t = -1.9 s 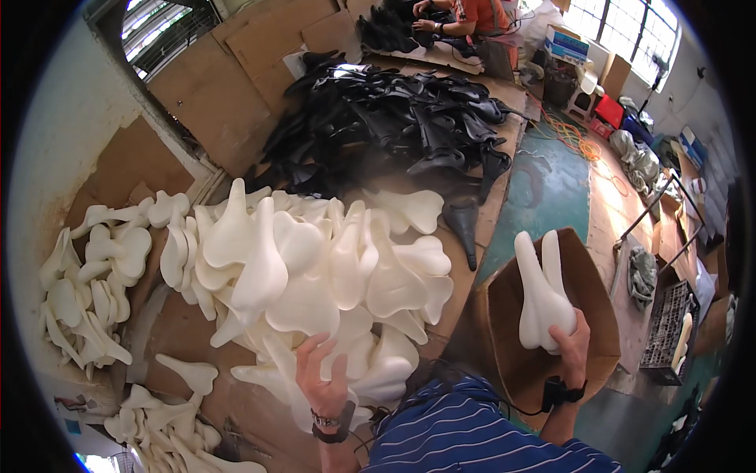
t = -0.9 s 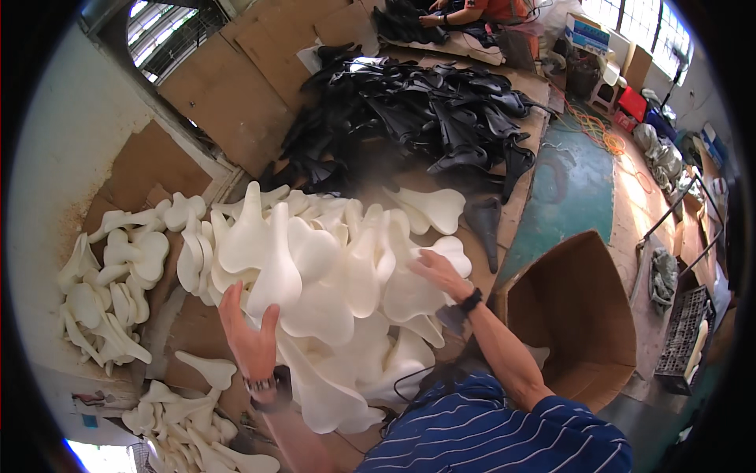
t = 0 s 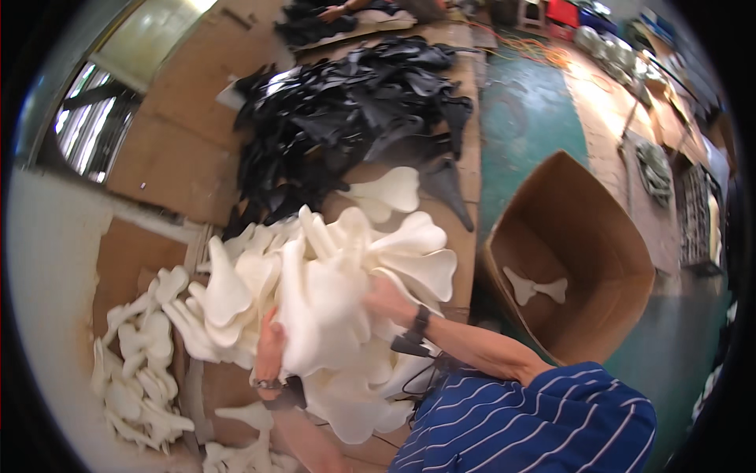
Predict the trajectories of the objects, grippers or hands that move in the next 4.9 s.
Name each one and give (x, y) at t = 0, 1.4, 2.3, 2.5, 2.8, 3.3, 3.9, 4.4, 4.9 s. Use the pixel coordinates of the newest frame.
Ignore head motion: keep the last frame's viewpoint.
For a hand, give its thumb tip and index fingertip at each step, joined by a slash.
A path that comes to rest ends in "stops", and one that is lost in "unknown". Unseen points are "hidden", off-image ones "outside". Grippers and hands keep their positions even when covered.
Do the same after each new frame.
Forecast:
bunch of white foam saddle pads: (324, 296) (542, 280) (542, 280) (542, 280) (542, 280) (542, 280) (542, 280) (542, 280) hidden
left hand: (283, 322)/(274, 308) (294, 410)/(280, 407) (341, 402)/(332, 399) (335, 408)/(332, 407) (335, 399)/(332, 399) (338, 398)/(331, 395) (332, 395)/(335, 391) (344, 396)/(337, 391) (332, 385)/(328, 396)
right hand: (357, 296)/(358, 287) (397, 381)/(385, 351) (338, 343)/(329, 310) (333, 346)/(331, 312) (338, 347)/(332, 314) (337, 346)/(335, 314) (339, 345)/(335, 313) (343, 339)/(340, 306) (351, 319)/(339, 292)

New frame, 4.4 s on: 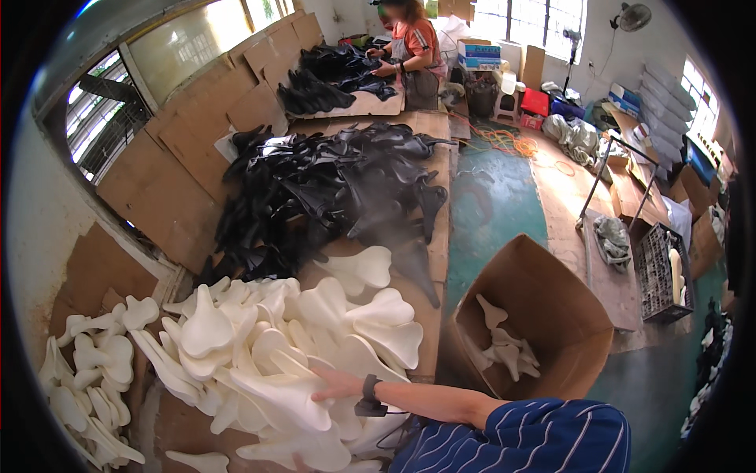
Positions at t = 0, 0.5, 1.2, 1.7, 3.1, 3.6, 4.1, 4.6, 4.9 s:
left hand: (306, 458)/(298, 454) (295, 444)/(289, 457) outside outside outside outside outside unknown
right hand: (312, 399)/(309, 369) (320, 382)/(310, 356) outside outside outside outside unknown

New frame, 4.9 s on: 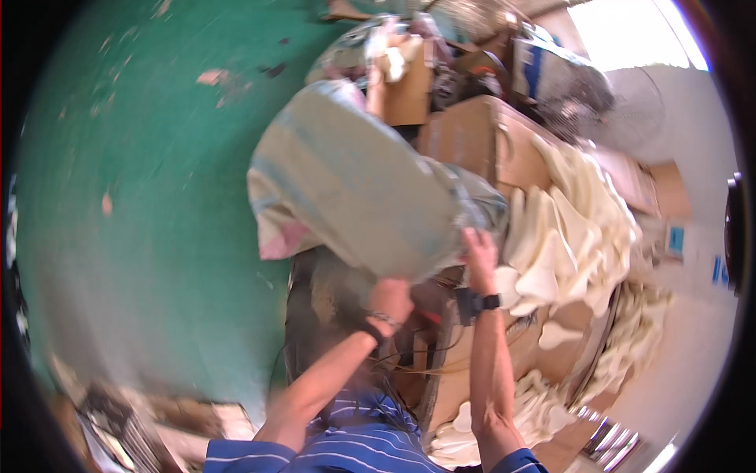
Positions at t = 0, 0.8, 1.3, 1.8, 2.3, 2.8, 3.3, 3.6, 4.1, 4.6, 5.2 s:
striped woven sack: (366, 189) (399, 268) hidden hidden hidden hidden hidden hidden hidden hidden hidden
bunch of white foam saddle pads: (493, 423) (493, 423) (493, 423) (493, 423) (493, 423) (493, 423) (493, 423) (493, 423) (490, 430) (486, 445) (482, 420)
left hand: (406, 291)/(402, 288) (391, 277)/(397, 262) (451, 392)/(454, 387) (476, 383)/(479, 376) (475, 391)/(481, 381) (489, 409)/(490, 398) (487, 412)/(487, 400) (491, 414)/(494, 401) (492, 413)/(495, 401) (503, 416)/(506, 406) (502, 417)/(508, 406)
right hand: (467, 229)/(464, 229) (395, 433)/(392, 426) (393, 450)/(391, 449) (415, 449)/(411, 449) (449, 452)/(450, 452) (495, 450)/(492, 455) (495, 447)/(489, 450) (495, 447)/(488, 446) (497, 451)/(491, 448) (489, 465)/(487, 463) (472, 446)/(473, 442)

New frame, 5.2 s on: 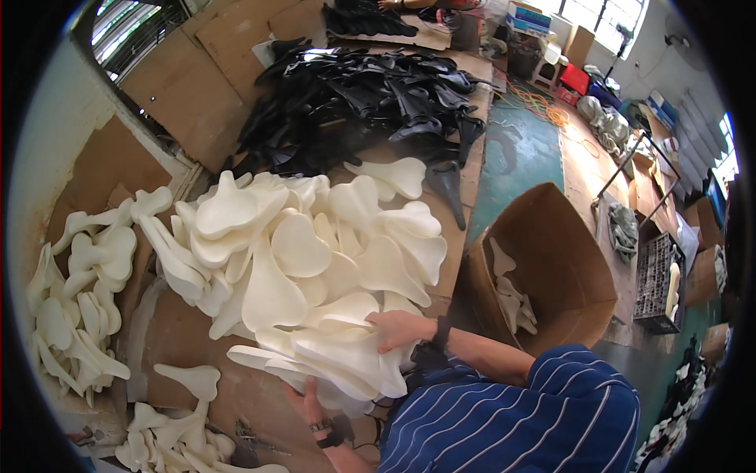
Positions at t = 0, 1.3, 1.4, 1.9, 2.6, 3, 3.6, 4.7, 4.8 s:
bunch of white foam saddle pads: (337, 352) (568, 266) (542, 270) hidden hidden hidden hidden hidden hidden
bunch of white foam saddle pads: (215, 225) (215, 225) (215, 225) (215, 225) (228, 226) (232, 221) (221, 261) (535, 282) (518, 293)
left hand: (310, 377)/(292, 369) (528, 368)/(540, 327) (457, 356)/(453, 328) (239, 355)/(226, 348) (198, 280)/(195, 282) (206, 280)/(193, 275) (206, 331)/(182, 323) (459, 328)/(450, 299) (386, 331)/(373, 311)
right hand: (380, 353)/(368, 323) (557, 307)/(553, 306) (526, 315)/(526, 312) (334, 265)/(343, 241) (273, 218)/(298, 193) (280, 232)/(284, 199) (270, 254)/(264, 223) (535, 307)/(542, 298) (477, 307)/(483, 292)

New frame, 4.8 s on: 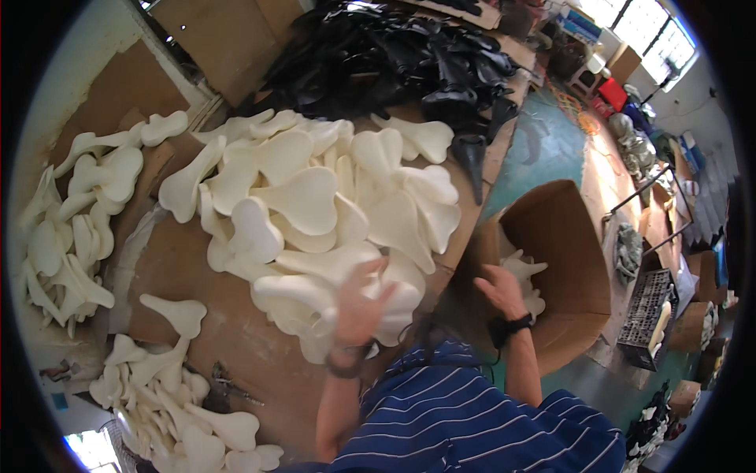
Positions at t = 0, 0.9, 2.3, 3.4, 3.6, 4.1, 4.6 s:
left hand: (390, 288)/(379, 265) (316, 315)/(281, 317) (300, 320)/(290, 311) (311, 315)/(292, 305) (312, 311)/(292, 302) stops
right hand: (481, 282)/(489, 269) (382, 301)/(367, 283) (366, 321)/(355, 287) (381, 312)/(355, 279) stops

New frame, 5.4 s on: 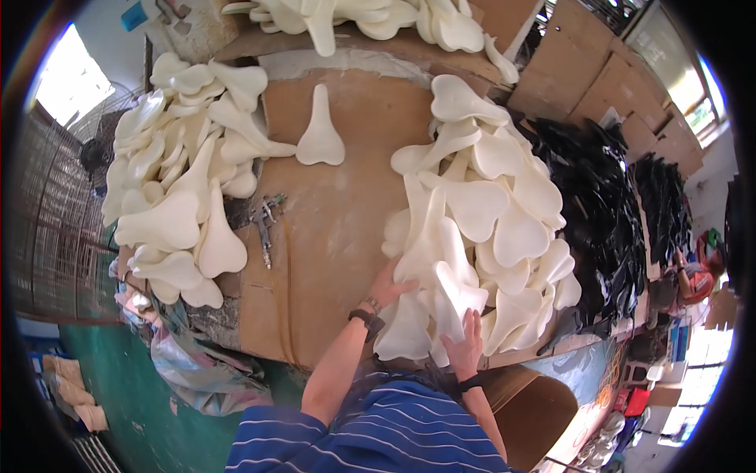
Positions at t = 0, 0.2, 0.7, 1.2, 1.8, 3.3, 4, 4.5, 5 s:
bunch of white foam saddle pads: (439, 284) (440, 286) (437, 282) (438, 282) (435, 280) (446, 215) (543, 462) (496, 419) (496, 419)
left hand: (417, 284)/(406, 253) (420, 291)/(401, 257) (414, 283)/(395, 256) (415, 283)/(395, 256) (413, 284)/(394, 256) (450, 296)/(439, 222) (537, 438)/(576, 444) (487, 383)/(498, 371) (394, 323)/(393, 307)
right hand: (444, 339)/(472, 309) (445, 341)/(474, 313) (445, 338)/(469, 309) (445, 339)/(470, 308) (441, 340)/(468, 309) (469, 336)/(506, 318) (511, 463)/outside (468, 432)/(478, 441) (472, 364)/(479, 357)

